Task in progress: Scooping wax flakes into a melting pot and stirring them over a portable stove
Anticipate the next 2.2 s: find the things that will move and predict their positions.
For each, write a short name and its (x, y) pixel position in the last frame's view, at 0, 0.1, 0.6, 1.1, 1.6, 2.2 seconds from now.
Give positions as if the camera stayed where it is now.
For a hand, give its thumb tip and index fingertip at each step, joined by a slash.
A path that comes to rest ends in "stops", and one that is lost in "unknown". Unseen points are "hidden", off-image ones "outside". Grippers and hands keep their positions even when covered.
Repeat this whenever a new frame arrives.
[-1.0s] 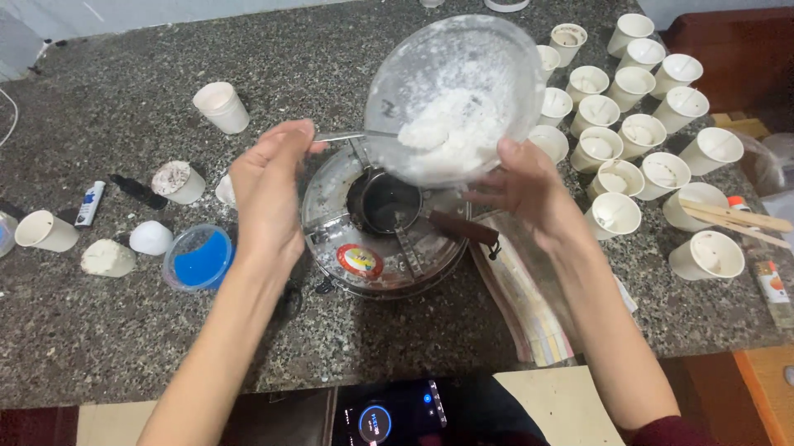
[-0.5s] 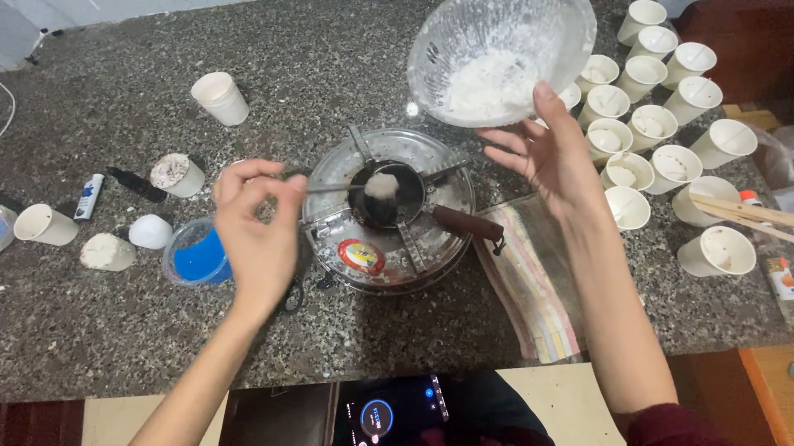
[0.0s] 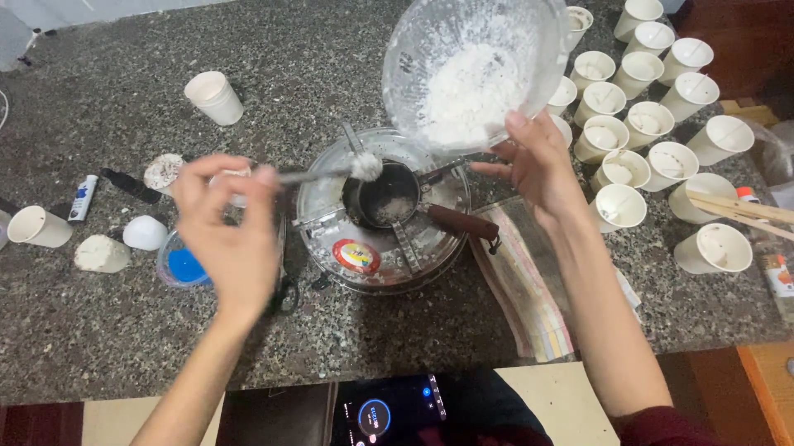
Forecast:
clear plastic bowl of wax flakes: (476, 67) (466, 79) (439, 88) (421, 88) (464, 70) (481, 64)
metal spoon: (316, 175) (307, 149) (345, 120) (390, 144) (337, 158) (364, 218)
left hand: (267, 172)/(269, 203) (235, 151)/(250, 173) (326, 121)/(317, 139) (344, 151)/(358, 161) (276, 168)/(291, 179) (346, 239)/(339, 243)
right hand: (513, 113)/(499, 100) (508, 120)/(497, 104) (490, 136)/(476, 107) (437, 161)/(457, 114) (502, 110)/(491, 107) (535, 99)/(502, 106)

